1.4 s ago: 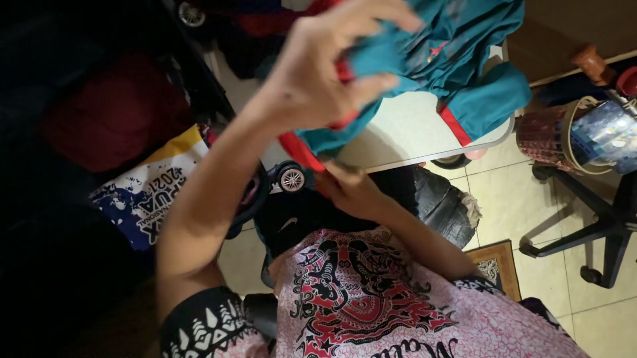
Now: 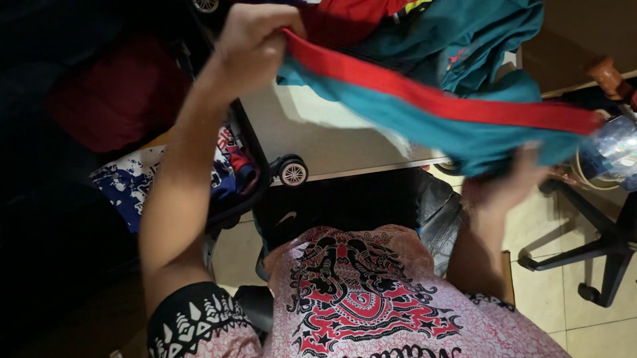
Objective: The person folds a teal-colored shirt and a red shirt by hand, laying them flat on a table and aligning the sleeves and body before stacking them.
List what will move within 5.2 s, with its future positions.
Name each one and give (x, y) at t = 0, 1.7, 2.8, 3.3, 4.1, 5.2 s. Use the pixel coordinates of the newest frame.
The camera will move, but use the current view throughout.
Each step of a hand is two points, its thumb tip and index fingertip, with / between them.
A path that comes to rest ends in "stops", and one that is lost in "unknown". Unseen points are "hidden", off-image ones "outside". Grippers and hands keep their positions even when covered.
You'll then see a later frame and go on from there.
teal long-sleeved shirt with red trim: (443, 85) (375, 37) (397, 25) (394, 28) (396, 42) (396, 52)
left hand: (274, 35)/(298, 36) (237, 8)/outside outside outside outside outside
right hand: (528, 138)/(530, 120) outside (375, 111)/(368, 103) (380, 111)/(374, 103) (338, 141)/(338, 125) (333, 181)/(338, 161)

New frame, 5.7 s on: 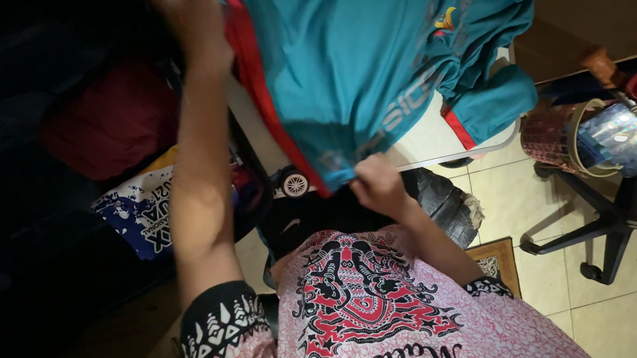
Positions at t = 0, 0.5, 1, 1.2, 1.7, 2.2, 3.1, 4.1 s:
teal long-sleeved shirt with red trim: (373, 58) (360, 61) (358, 54) (353, 52) (351, 62) (348, 57) (356, 56) (352, 62)
left hand: outside (185, 9)/outside (381, 128)/(385, 116) (380, 136)/(386, 127) (371, 130)/(380, 119) (411, 144)/(401, 133) (411, 144)/(443, 123) (371, 171)/(390, 147)
right hand: (352, 178)/(358, 175) (356, 196)/(349, 186) (385, 159)/(386, 157) (430, 150)/(433, 157) (456, 150)/(462, 138) (454, 148)/(457, 145) (475, 147)/(476, 144) (479, 120)/(476, 127)

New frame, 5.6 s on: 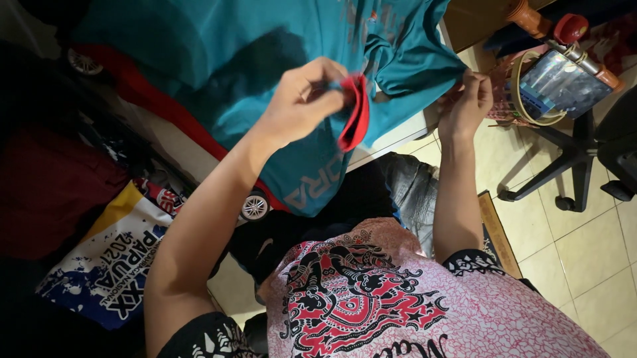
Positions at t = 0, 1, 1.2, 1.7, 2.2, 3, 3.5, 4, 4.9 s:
teal long-sleeved shirt with red trim: (279, 58) (277, 55) (277, 52) (275, 49) (309, 54) (308, 66) stops
left hand: (342, 100)/(338, 92) (331, 90)/(342, 73) (328, 100)/(345, 74) (322, 92)/(337, 40) (302, 66)/outside (291, 46)/(291, 19) (293, 46)/(293, 24) (295, 45)/(288, 22) (295, 48)/(288, 32)
right hand: (472, 71)/(465, 80) (454, 83)/(461, 68) (434, 90)/(433, 64) (440, 73)/(438, 66) (476, 23)/(470, 41) (338, 198)/(343, 183) (330, 190)/(328, 180) (324, 181)/(328, 173) (353, 173)/(353, 169)

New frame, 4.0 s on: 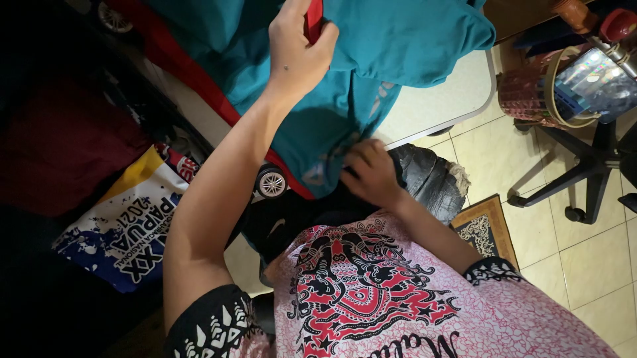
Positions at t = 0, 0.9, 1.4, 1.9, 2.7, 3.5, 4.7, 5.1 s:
teal long-sleeved shirt with red trim: (343, 48) (342, 47) (343, 55) (346, 52) (348, 22) (324, 10) (319, 15) (316, 19)
left hand: (329, 21)/outside (329, 24)/(324, 6) (331, 25)/(323, 26) (335, 26)/outside (336, 43)/(342, 16) (345, 49)/(336, 12) (350, 62)/(343, 25) (340, 99)/(331, 73)
right hand: (342, 168)/(347, 159) (371, 163)/(372, 158) (357, 151)/(363, 152) (366, 157)/(368, 157) (366, 172)/(377, 155) (355, 197)/(376, 167) (385, 129)/(388, 123) (477, 37)/(484, 32)

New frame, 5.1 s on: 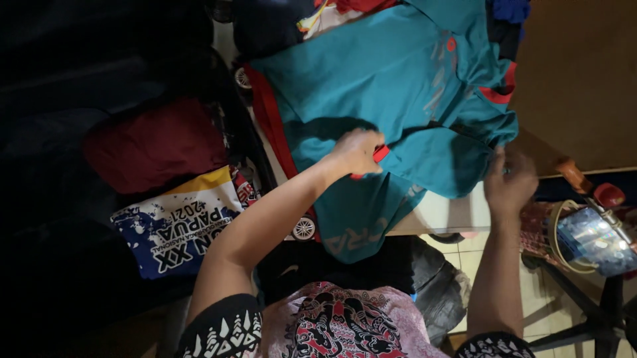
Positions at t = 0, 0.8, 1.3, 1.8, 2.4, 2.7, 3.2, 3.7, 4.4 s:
teal long-sleeved shirt with red trim: (378, 104) (375, 109) (393, 105) (390, 111) (378, 118) (378, 122) (385, 120) stops
left hand: (380, 167)/(379, 145) (396, 181)/(400, 170) (388, 188)/(389, 182) (371, 183)/(376, 174) (391, 172)/(380, 164) (378, 189)/(371, 177) (392, 191)/(400, 183) (396, 178)/(401, 171) (380, 179)/(377, 174)
right hand: (500, 153)/(505, 152) (499, 139)/(503, 142) (529, 151)/(528, 157) (556, 174)/(554, 180) (492, 203)/(525, 177) (505, 217)/(542, 184) (433, 201)/(439, 179) (393, 180)/(411, 154) (392, 177)/(394, 165)

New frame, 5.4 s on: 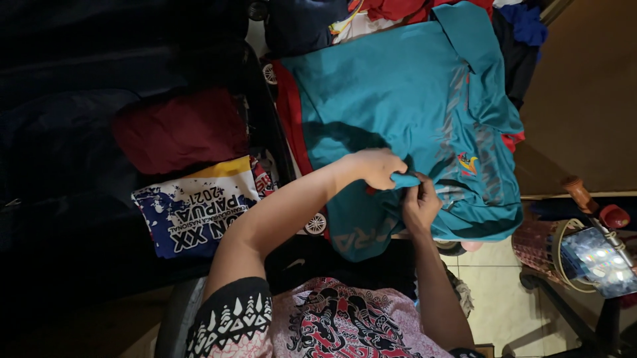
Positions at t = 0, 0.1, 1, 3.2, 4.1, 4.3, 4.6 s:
teal long-sleeved shirt with red trim: (398, 124) (399, 124) (392, 127) (393, 138) (398, 130) (401, 126) (404, 130)
left hand: (392, 184)/(399, 176) (396, 184)/(403, 175) (339, 103)/(343, 96) unknown
right hand: (414, 180)/(415, 174) (416, 180)/(416, 174) (425, 185)/(447, 173) (349, 241)/(353, 227) (418, 206)/(418, 200) stops

